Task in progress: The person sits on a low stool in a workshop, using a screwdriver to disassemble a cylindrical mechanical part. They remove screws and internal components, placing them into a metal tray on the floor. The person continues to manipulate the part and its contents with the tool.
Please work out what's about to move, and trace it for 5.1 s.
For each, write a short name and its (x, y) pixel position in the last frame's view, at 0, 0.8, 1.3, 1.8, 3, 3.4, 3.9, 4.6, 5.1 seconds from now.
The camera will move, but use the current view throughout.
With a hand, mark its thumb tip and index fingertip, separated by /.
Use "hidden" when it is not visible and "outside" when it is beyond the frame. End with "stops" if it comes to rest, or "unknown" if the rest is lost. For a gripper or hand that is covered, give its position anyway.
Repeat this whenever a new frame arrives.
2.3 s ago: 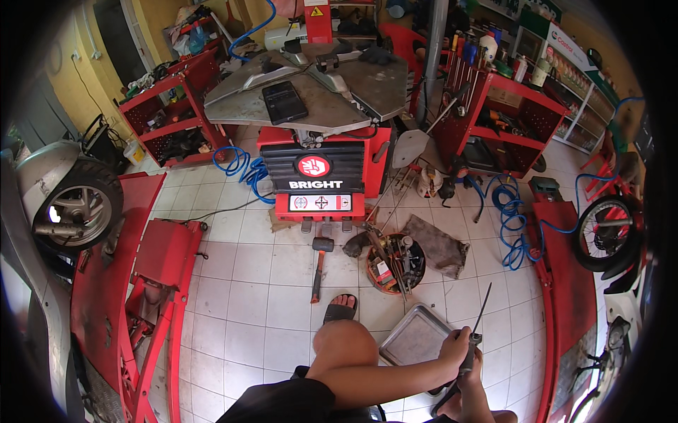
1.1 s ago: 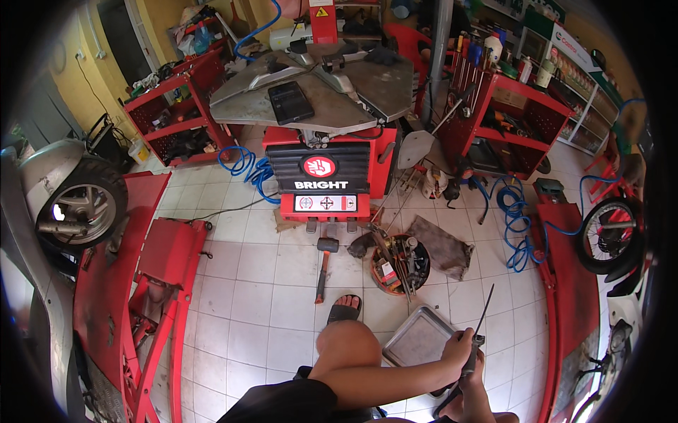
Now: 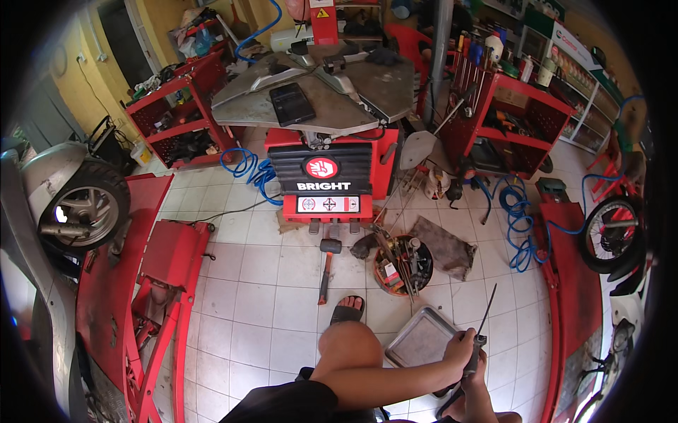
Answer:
long screwdriver with red handle: (480, 330) (482, 329) (482, 329) (482, 329) (507, 318) (503, 237) (488, 271) (315, 112) (283, 108)
dark cylindrical starter motor: (474, 355) (475, 354) (476, 354) (476, 353) (475, 355) (475, 352) (464, 331) (475, 335) (443, 322)
left hand: (471, 330)/(474, 336) (473, 329)/(477, 335) (473, 329)/(476, 333) (472, 329)/(475, 333) (475, 332)/(479, 338) (475, 328)/(478, 336) (456, 307)/(464, 315) (467, 311)/(472, 318) (436, 297)/(441, 305)
right hand: (474, 348)/(469, 345) (476, 348)/(472, 342) (475, 347)/(471, 341) (476, 348)/(472, 342) (498, 323)/(494, 330) (494, 252)/(487, 260) (483, 285)/(484, 282) (331, 136)/(336, 113) (296, 126)/(293, 102)

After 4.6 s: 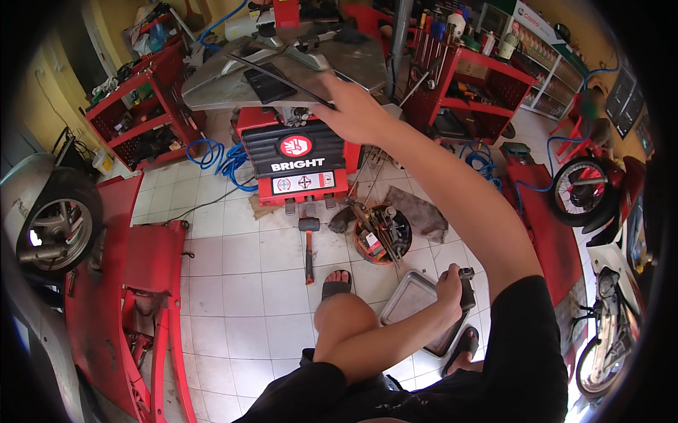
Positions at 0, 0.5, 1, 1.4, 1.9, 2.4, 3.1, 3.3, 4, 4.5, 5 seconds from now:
long screwdriver with red handle: (297, 88) (262, 87) (281, 84) (445, 168) (262, 65) (279, 57) (493, 271) (502, 273) (499, 282) (480, 291) (481, 293)
dark cylindrical starter motor: (466, 288) (436, 278) (448, 280) (447, 278) (449, 272) (428, 268) (435, 271) (441, 273) (443, 258) (450, 250) (455, 251)
left hand: (454, 266)/(460, 272) (425, 255)/(431, 262) (436, 258)/(447, 263) (435, 256)/(446, 261) (433, 248)/(441, 253) (409, 245)/(423, 250) (428, 250)/(441, 256) (438, 252)/(447, 259) (437, 233)/(451, 244) (445, 226)/(458, 235) (450, 226)/(462, 229)
right hand: (314, 110)/(316, 88) (277, 103)/(271, 80) (299, 100)/(296, 77) (436, 180)/(434, 165) (269, 82)/(272, 71) (282, 70)/(287, 59) (494, 276)/(489, 278) (504, 280)/(495, 282) (504, 285)/(490, 288) (487, 302)/(478, 304) (487, 305)/(478, 308)

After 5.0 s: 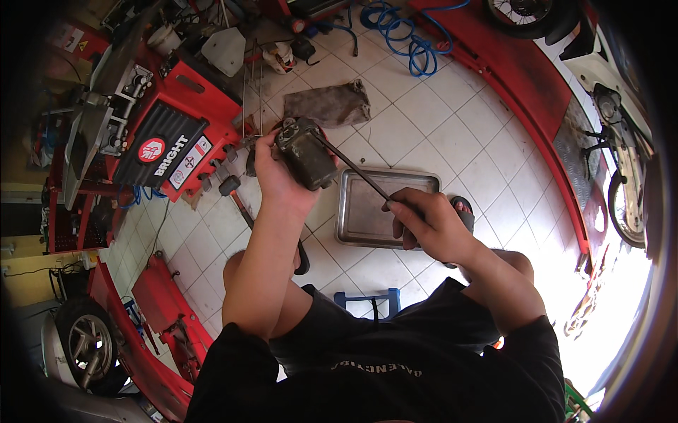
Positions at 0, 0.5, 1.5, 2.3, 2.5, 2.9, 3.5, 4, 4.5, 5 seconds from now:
long screwdriver with red handle: (381, 191) (376, 194) (368, 198) (391, 173) (395, 170) (396, 168) (382, 192) (379, 198) stops
dark cylindrical starter motor: (306, 154) (288, 151) (299, 155) (299, 143) (307, 149) (313, 156) (305, 151) stops
left hand: (274, 132)/(301, 122) (254, 133)/(276, 114) (265, 124)/(293, 127) (328, 144)/(293, 114) (333, 152)/(302, 120) (309, 129)/(308, 114) (271, 121)/(309, 125) (270, 125)/(303, 122) (272, 125)/(303, 120) (271, 126)/(306, 125)
right hand: (396, 208)/(391, 212) (393, 210)/(388, 214) (383, 212)/(379, 220) (404, 185)/(392, 193) (406, 185)/(395, 190) (404, 184)/(393, 185) (394, 207)/(380, 202) (390, 211)/(377, 207) stops

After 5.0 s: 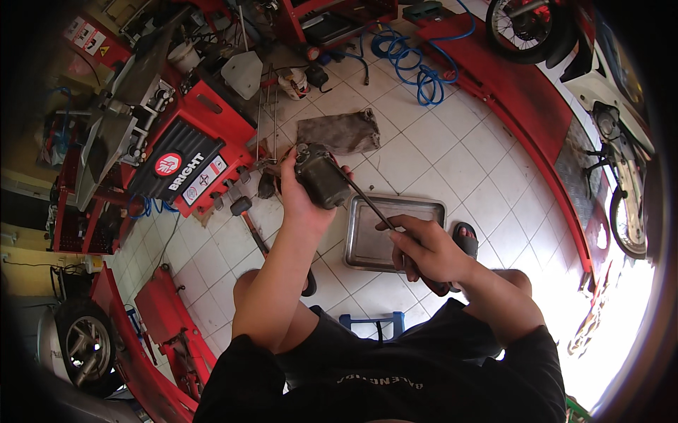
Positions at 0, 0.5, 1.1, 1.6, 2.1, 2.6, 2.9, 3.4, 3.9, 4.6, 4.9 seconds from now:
long screwdriver with red handle: (386, 221) (384, 219) (388, 220) (393, 227) (390, 209) (386, 234) (381, 227) (390, 233) (396, 245) (402, 253) (401, 253)
dark cylindrical starter motor: (321, 177) (323, 178) (326, 177) (326, 178) (328, 177) (334, 179) (339, 183) (351, 187) (349, 192) stops
left hand: (291, 151)/(323, 153) (293, 152)/(323, 155) (297, 154)/(325, 153) (299, 155)/(325, 149) (298, 153)/(321, 152) (308, 150)/(333, 150) (316, 153)/(340, 156) (333, 155)/(351, 159) (331, 159)/(357, 166) (334, 162)/(356, 168) (329, 162)/(350, 168)
right hand: (398, 233)/(383, 229) (399, 235)/(384, 232) (402, 235)/(387, 230) (406, 231)/(383, 240) (405, 227)/(396, 214) (386, 246)/(389, 246) (385, 243)/(378, 246) (382, 252)/(386, 250) (387, 262)/(392, 256) (391, 252)/(390, 248) (388, 243)/(387, 253)

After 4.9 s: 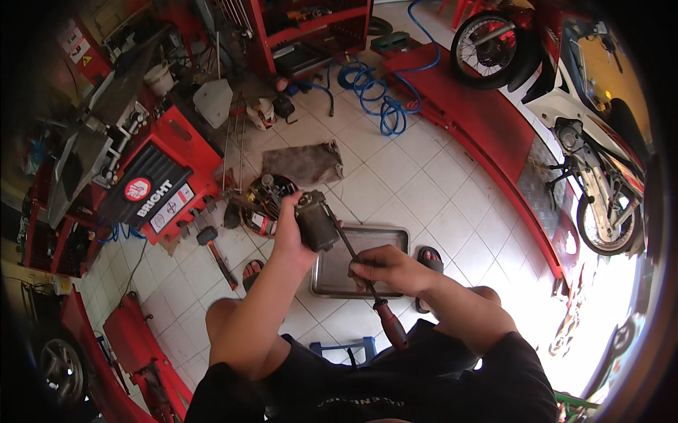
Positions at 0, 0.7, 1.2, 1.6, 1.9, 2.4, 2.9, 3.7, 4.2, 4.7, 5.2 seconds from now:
long screwdriver with red handle: (367, 278) (368, 267) (364, 274) (358, 275) (363, 273) (359, 275) (371, 273) (367, 267) (365, 261) (363, 269) (364, 270)
right hand: (354, 269)/(353, 278) (360, 283)/(360, 272) (361, 280)/(358, 273) (364, 280)/(349, 274) (365, 281)/(357, 269) (362, 286)/(347, 278) (362, 289)/(359, 276) (366, 274)/(357, 264) (363, 271)/(351, 265) (362, 279)/(348, 273) (362, 278)/(349, 272)

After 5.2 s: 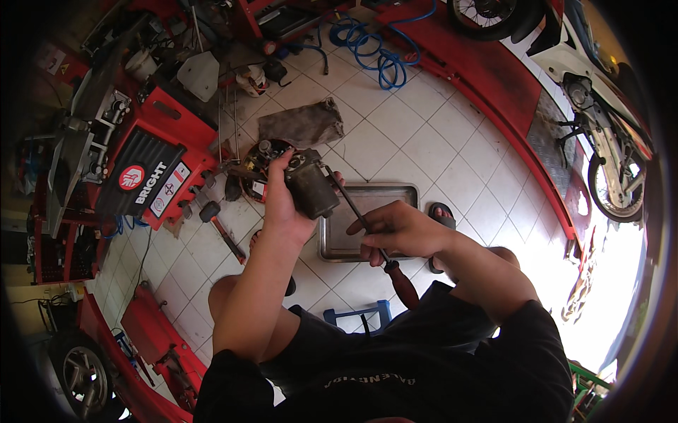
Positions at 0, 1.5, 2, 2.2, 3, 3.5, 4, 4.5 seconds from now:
long screwdriver with red handle: (370, 233) (361, 246) (363, 245) (367, 250) (373, 234) (393, 193) (407, 193) (391, 205)
dark cylindrical starter motor: (310, 185) (323, 192) (327, 194) (328, 192) (318, 187) (336, 199) (348, 206) (309, 188)
left hand: (285, 153)/(315, 157) (305, 157)/(322, 156) (308, 158)/(325, 158) (309, 159)/(325, 157) (317, 177)/(315, 156) (319, 169)/(336, 161) (335, 177)/(346, 169) (285, 155)/(307, 151)
right hand: (368, 241)/(354, 236) (357, 251)/(352, 250) (356, 253)/(354, 252) (360, 261)/(367, 254) (365, 246)/(373, 238) (378, 196)/(372, 191) (372, 202)/(369, 191) (358, 216)/(361, 213)

